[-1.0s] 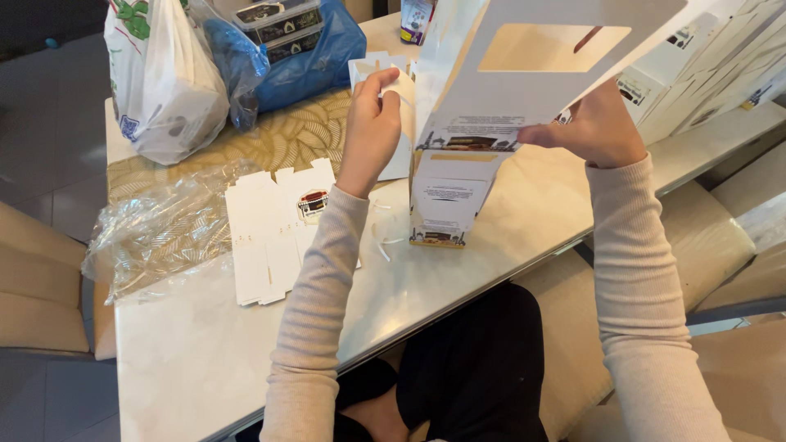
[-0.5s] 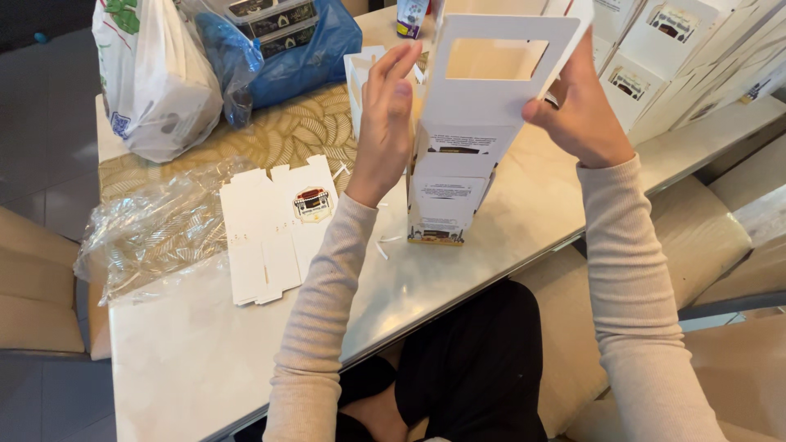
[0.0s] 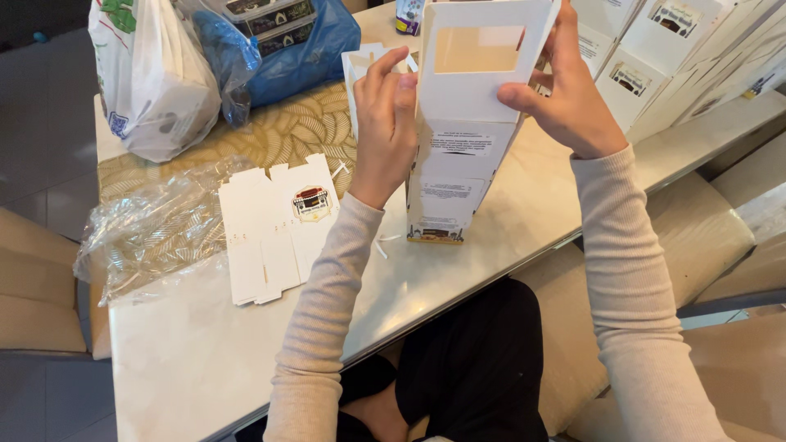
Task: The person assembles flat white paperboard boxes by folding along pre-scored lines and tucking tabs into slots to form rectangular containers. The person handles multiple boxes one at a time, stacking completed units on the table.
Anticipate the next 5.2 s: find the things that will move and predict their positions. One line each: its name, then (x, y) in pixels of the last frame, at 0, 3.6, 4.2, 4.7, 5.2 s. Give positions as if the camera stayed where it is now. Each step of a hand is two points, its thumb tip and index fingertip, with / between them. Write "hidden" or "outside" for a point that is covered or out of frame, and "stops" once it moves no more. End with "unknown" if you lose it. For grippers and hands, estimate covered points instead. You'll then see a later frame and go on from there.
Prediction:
stack of nested white paperboard boxes: (445, 204) (445, 204) (445, 204) (445, 204) (451, 182)
white paperboard box with handle flaps: (473, 104) outside (507, 0) (485, 45) (500, 47)
left hand: (407, 82)/(419, 77) outside outside outside (417, 165)/(409, 124)
right hand: (503, 94)/outside outside unknown

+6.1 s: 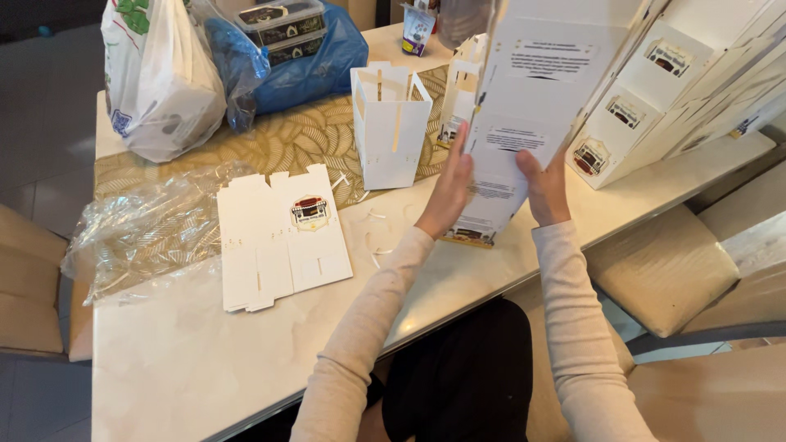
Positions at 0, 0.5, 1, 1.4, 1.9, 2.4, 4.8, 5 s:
stack of nested white paperboard boxes: (497, 184) (496, 172) (504, 174) (511, 173) stops
white paperboard box with handle flaps: (549, 59) (550, 45) (561, 47) (574, 38) stops
white paperboard box with handle flaps: (391, 129) (399, 109) (370, 107) (376, 53) (403, 37) (405, 40) outside outside
left hand: (465, 159)/(463, 128) (422, 148)/(356, 127) (397, 156)/(332, 141) (406, 119)/(318, 99) (423, 112)/(321, 82) (422, 114)/(320, 87) outside outside
right hand: (522, 154)/(549, 114) (522, 173)/(594, 119) (530, 161)/(574, 105) (566, 122)/(614, 66) (572, 65)/outside (526, 162)/(545, 124) outside outside

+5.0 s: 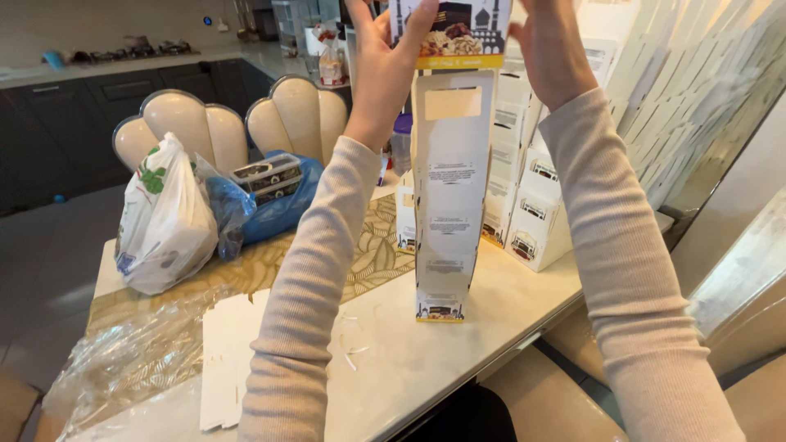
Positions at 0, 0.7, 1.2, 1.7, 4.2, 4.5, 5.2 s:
white paperboard box with handle flaps: (452, 166) (452, 166) (464, 168) (455, 170) (456, 178) (456, 178) (468, 182)
white paperboard box with handle flaps: (452, 22) outside (467, 29) (480, 61) (460, 111) (463, 111) (478, 102)
left hand: (428, 12)/outside (412, 38)/(417, 25) (414, 93)/(421, 83) (402, 83)/(413, 80) (419, 61)/(426, 65) (411, 102)/(394, 73) (451, 125)/(424, 82)
right hand: outside outside (510, 26)/outside (511, 84)/(520, 24) unknown

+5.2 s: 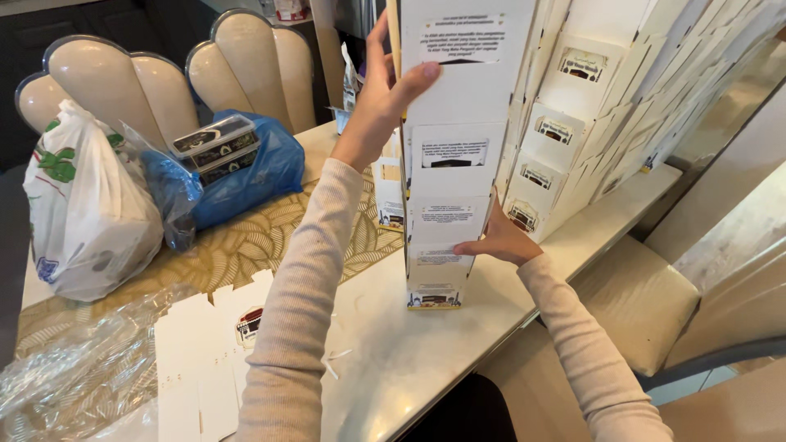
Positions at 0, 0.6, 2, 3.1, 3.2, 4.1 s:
stack of nested white paperboard boxes: (442, 249) (469, 196) (497, 164) (487, 170) (482, 175) (443, 217)
white paperboard box with handle flaps: (456, 150) (489, 97) (511, 99) (499, 115) (495, 116) (413, 205)
white paperboard box with handle flaps: (464, 37) (499, 25) (516, 40) (500, 56) (497, 57) (419, 160)
flat white box blank with printed logo: (209, 362) (209, 362) (209, 362) (209, 362) (209, 362) (265, 333)
left hand: (430, 75)/(388, 11) (496, 121)/(431, 65) (518, 121)/(468, 67) (490, 213)/(471, 176) (479, 227)/(467, 193) (241, 338)/(203, 338)
right hand: (456, 253)/(477, 177) (474, 199)/(530, 136) (562, 150)/(614, 115) (486, 212)/(497, 186) (471, 221)/(479, 195) (277, 326)/(289, 318)

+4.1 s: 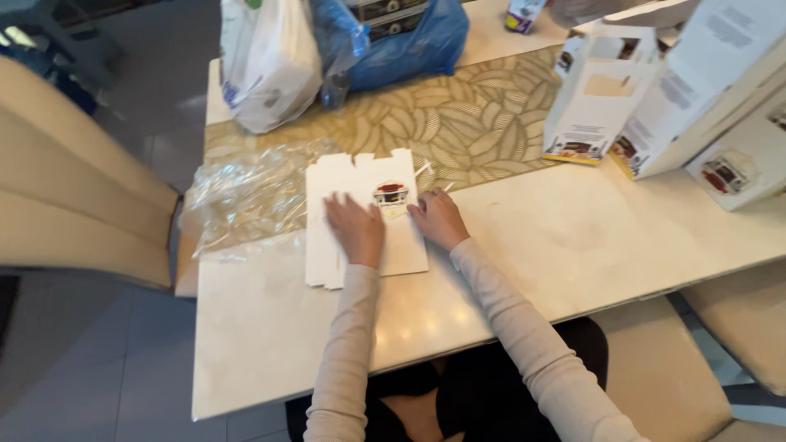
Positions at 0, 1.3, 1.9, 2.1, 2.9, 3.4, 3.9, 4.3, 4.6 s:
flat white box blank with printed logo: (372, 215) (377, 213) (386, 203) (394, 191) (382, 196) (373, 173) (362, 173) (351, 181) (363, 183)
left hand: (373, 206)/(343, 195) (322, 206)/(318, 209) (382, 207)/(381, 192) (349, 205)/(376, 193) (352, 197)/(365, 197) (377, 208)/(350, 183) (313, 212)/(347, 190) (294, 211)/(344, 179) (308, 212)/(361, 183)
right hand: (408, 207)/(420, 204) (412, 201)/(419, 193) (404, 206)/(395, 189) (399, 210)/(402, 184) (405, 200)/(398, 193) (409, 210)/(393, 185) (409, 193)/(418, 156) (387, 230)/(392, 174) (397, 222)/(386, 186)

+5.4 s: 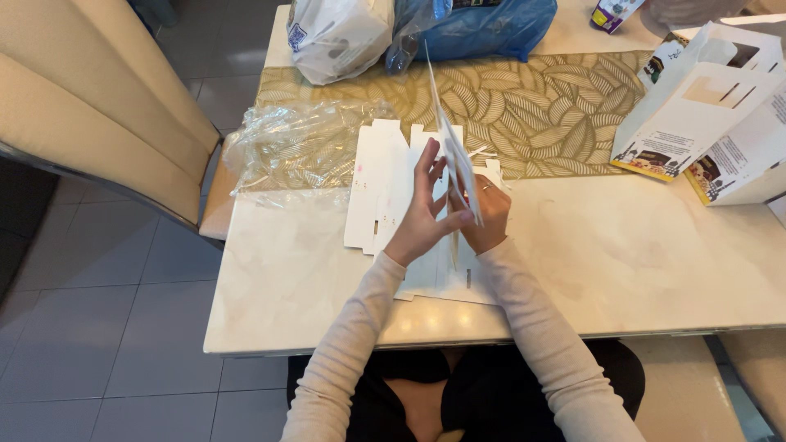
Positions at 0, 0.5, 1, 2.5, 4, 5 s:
flat white box blank with printed logo: (452, 160) (445, 154) (429, 162) (507, 146) (474, 152) (445, 177)
left hand: (470, 217)/(433, 145) (448, 192)/(443, 168) (364, 113)/(419, 97) (468, 133)/(436, 91) (422, 118)/(400, 68) (441, 119)/(426, 61)
right hand: (451, 185)/(456, 174) (454, 188)/(460, 162) (446, 203)/(454, 180) (511, 163)/(513, 134) (510, 192)/(510, 147) (454, 155)/(446, 100)

